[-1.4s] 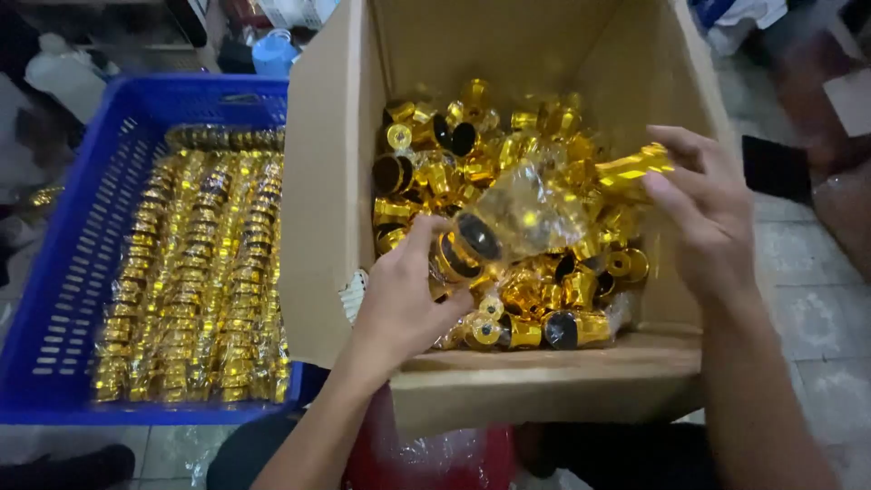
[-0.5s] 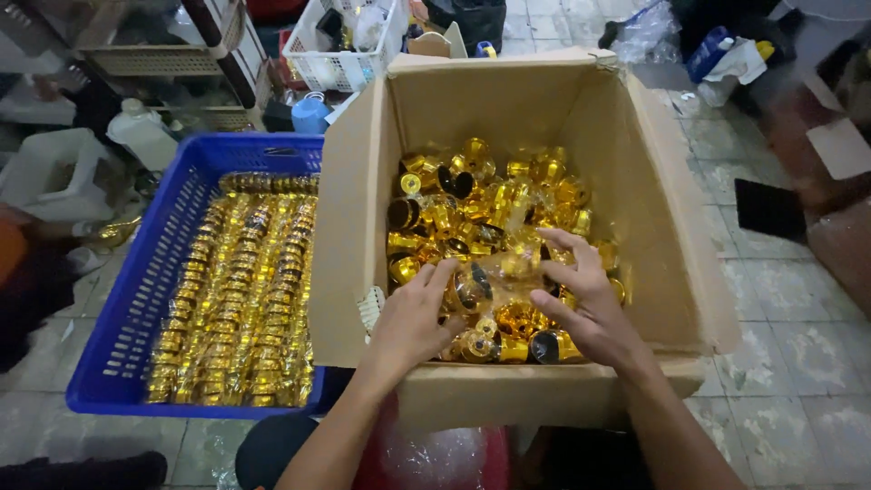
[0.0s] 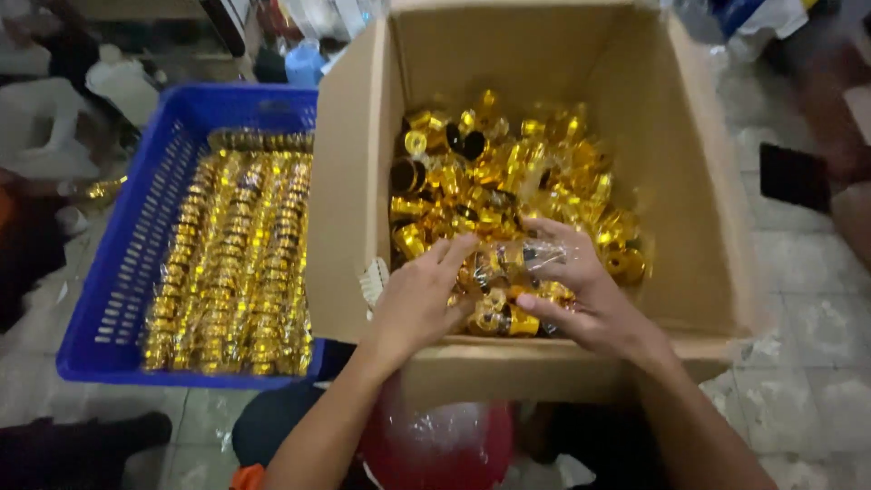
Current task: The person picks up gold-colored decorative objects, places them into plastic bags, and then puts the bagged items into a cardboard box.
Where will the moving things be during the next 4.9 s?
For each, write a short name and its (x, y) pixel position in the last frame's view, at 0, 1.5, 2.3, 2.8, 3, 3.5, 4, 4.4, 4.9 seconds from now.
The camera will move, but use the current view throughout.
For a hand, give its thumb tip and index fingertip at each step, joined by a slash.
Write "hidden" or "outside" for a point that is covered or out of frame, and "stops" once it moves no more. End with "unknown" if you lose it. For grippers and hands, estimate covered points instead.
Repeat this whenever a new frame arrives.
clear plastic bag of stacked gold caps: (501, 265) (451, 230) (475, 241) (490, 243) (491, 245) (486, 255) (495, 255) (509, 255) (507, 259)
gold bell-shaped cap: (506, 263) (454, 220) (479, 234) (502, 239) (504, 242) (503, 253) (511, 253) hidden hidden
gold bell-shaped cap: hidden hidden (534, 215) (619, 181) (622, 196) (559, 250) (560, 240) (553, 242) (538, 249)
left hand: (467, 303)/(479, 245) (471, 270)/(450, 224) (471, 282)/(457, 230) (462, 289)/(451, 227) (464, 288)/(456, 241) (457, 289)/(454, 241) (447, 292)/(454, 247) (465, 295)/(463, 247) (465, 305)/(468, 254)
right hand: (516, 307)/(520, 286) (494, 277)/(489, 270) (520, 220)/(511, 211) (636, 211)/(637, 205) (639, 223)/(642, 220) (574, 265)/(571, 258) (577, 252)/(574, 253) (549, 276)/(522, 277) (524, 284)/(507, 269)

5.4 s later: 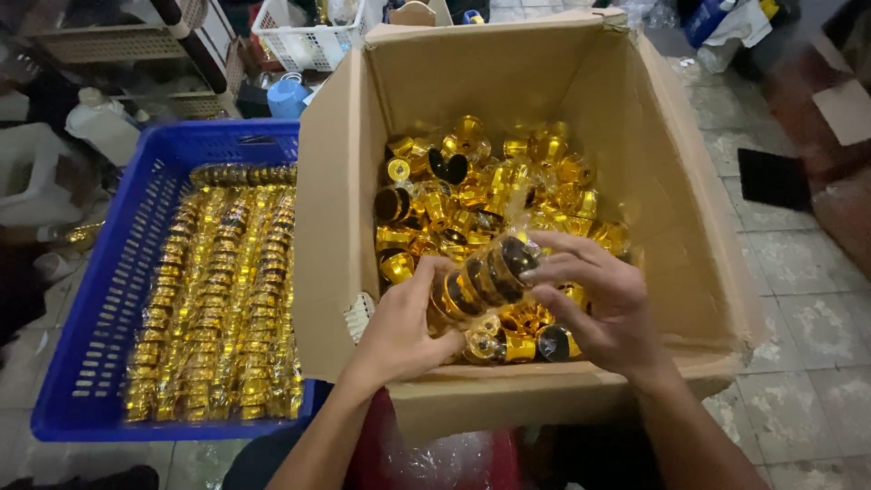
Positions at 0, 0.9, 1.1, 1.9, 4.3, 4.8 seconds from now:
clear plastic bag of stacked gold caps: (483, 279) (462, 292) (461, 291) (436, 298) (346, 229) (328, 230)
gold bell-shaped cap: (509, 263) (474, 275) (476, 273) (438, 281) hidden hidden
left hand: (459, 338)/(458, 277) (472, 347)/(459, 258) (461, 335)/(445, 252) (467, 326)/(433, 289) unknown
right hand: (535, 289)/(530, 278) (507, 272)/(503, 274) (506, 266)/(496, 270) (454, 317)/(439, 277) (344, 230)/(354, 220) (322, 225)/(343, 216)

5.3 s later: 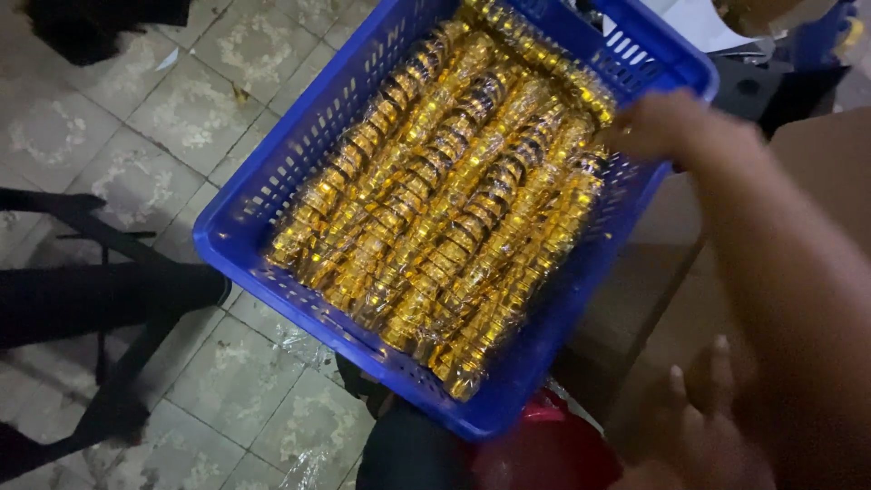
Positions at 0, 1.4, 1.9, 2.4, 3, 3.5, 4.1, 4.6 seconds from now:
clear plastic bag with gold cap: hidden (742, 394) (790, 418) outside outside outside outside outside
gold bell-shaped cap: hidden hidden (828, 387) outside outside outside outside outside
large cardboard box: (817, 286) (821, 391) (869, 385) outside stops
right hand: (608, 143)/(620, 142) (727, 407)/(740, 371) (802, 429)/(810, 402) outside outside outside outside outside

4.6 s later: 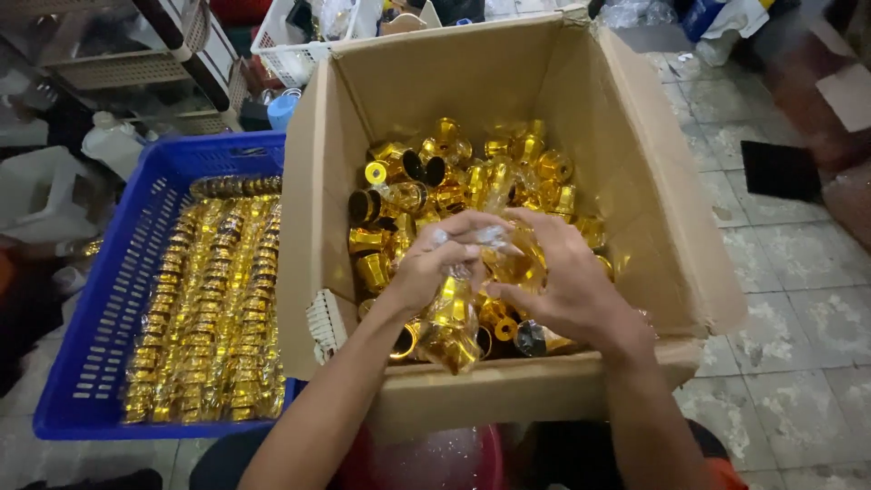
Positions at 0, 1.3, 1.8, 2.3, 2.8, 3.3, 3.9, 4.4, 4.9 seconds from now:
clear plastic bag with gold cap: (460, 293) (445, 266) (463, 283) (474, 281) (467, 284) (480, 272) (463, 254) (463, 257) (455, 251)
gold bell-shaped cap: (524, 259) hidden hidden hidden (526, 289) (639, 222) (595, 237) (550, 258) (594, 269)
left hand: (475, 244)/(507, 219) (443, 304)/(436, 246) (453, 318)/(444, 252) (452, 320)/(452, 261) (436, 323)/(447, 265) (424, 302)/(431, 240) (423, 288)/(421, 230) (425, 288)/(421, 230) (418, 288)/(416, 237)
right hand: (487, 290)/(501, 211) (482, 250)/(494, 257) (523, 287)/(505, 268) (511, 292)/(501, 280) (488, 320)/(492, 285) (641, 238)/(645, 201) (591, 257)/(609, 203) (553, 258)/(557, 274) (565, 252)/(579, 275)

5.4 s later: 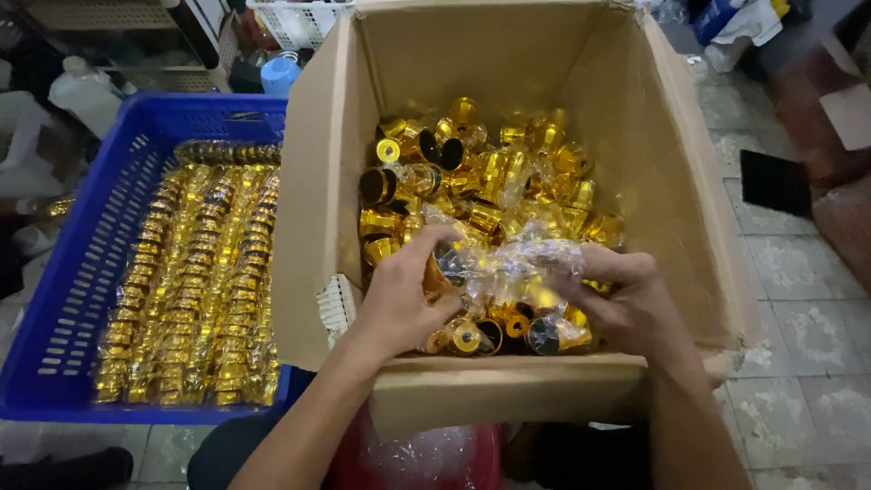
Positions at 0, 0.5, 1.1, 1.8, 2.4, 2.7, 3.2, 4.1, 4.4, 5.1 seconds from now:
clear plastic bag with gold cap: (501, 267) (502, 264) (534, 273) (532, 279) (517, 270) (519, 254) (512, 240) (488, 218) (500, 232) (507, 251)
gold bell-shaped cap: (596, 283) (610, 281) (610, 289) (616, 293) (639, 286) (681, 273) hidden hidden hidden hidden
gold bell-shaped cap: hidden hidden hidden hidden hidden hidden hidden (552, 246) (631, 237) (599, 244)
left hand: (447, 293)/(460, 240) (438, 275)/(454, 231) (492, 299)/(466, 239) (490, 340)/(486, 250) (474, 303)/(454, 261) (469, 293)/(442, 256) (459, 276)/(437, 246) (443, 271)/(420, 235) (442, 273)/(429, 238) (445, 277)/(432, 245)
right hand: (552, 284)/(545, 273) (555, 275)/(553, 258) (546, 316)/(554, 237) (556, 323)/(559, 229) (576, 303)/(586, 228) (709, 295)/(668, 229) (631, 249)/(617, 233) (551, 253)/(545, 256) (666, 237)/(626, 216) (606, 259)/(590, 239)

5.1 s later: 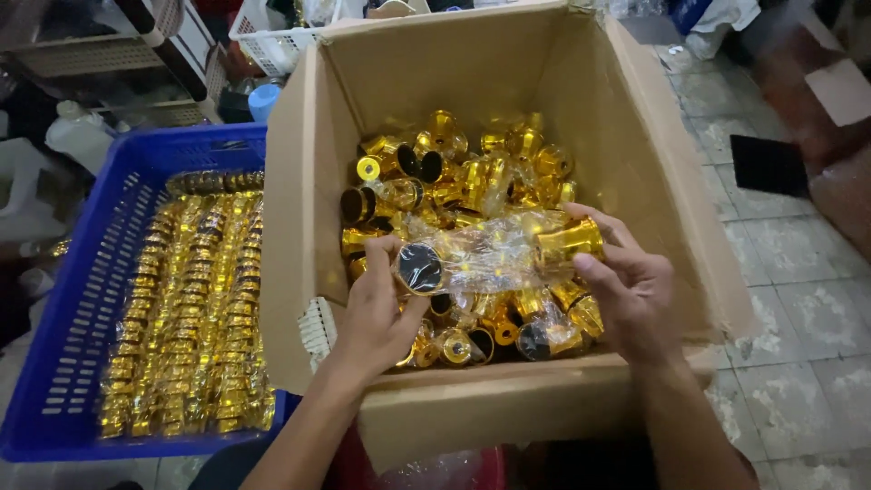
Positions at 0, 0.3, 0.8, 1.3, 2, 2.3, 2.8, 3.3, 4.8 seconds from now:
clear plastic bag with gold cap: (483, 259) (474, 266) (476, 268) (476, 274) (483, 269) (491, 269) (487, 272) (477, 283) (458, 278)
gold bell-shaped cap: (568, 246) (549, 251) (544, 248) (526, 257) (519, 245) (507, 275) (487, 274) (472, 283) (498, 283)
left hand: (424, 289)/(408, 259) (426, 291)/(412, 260) (423, 301)/(416, 263) (427, 303)/(421, 266) (432, 313)/(426, 271) (450, 305)/(432, 263) (433, 280)/(434, 266) (424, 274)/(430, 267) (416, 291)/(388, 243)
right hand: (574, 261)/(559, 242) (589, 273)/(537, 247) (541, 303)/(526, 251) (574, 291)/(522, 257) (533, 316)/(508, 258) (516, 306)/(504, 291) (509, 309)/(485, 286) (504, 300)/(508, 307) (504, 310)/(485, 285)

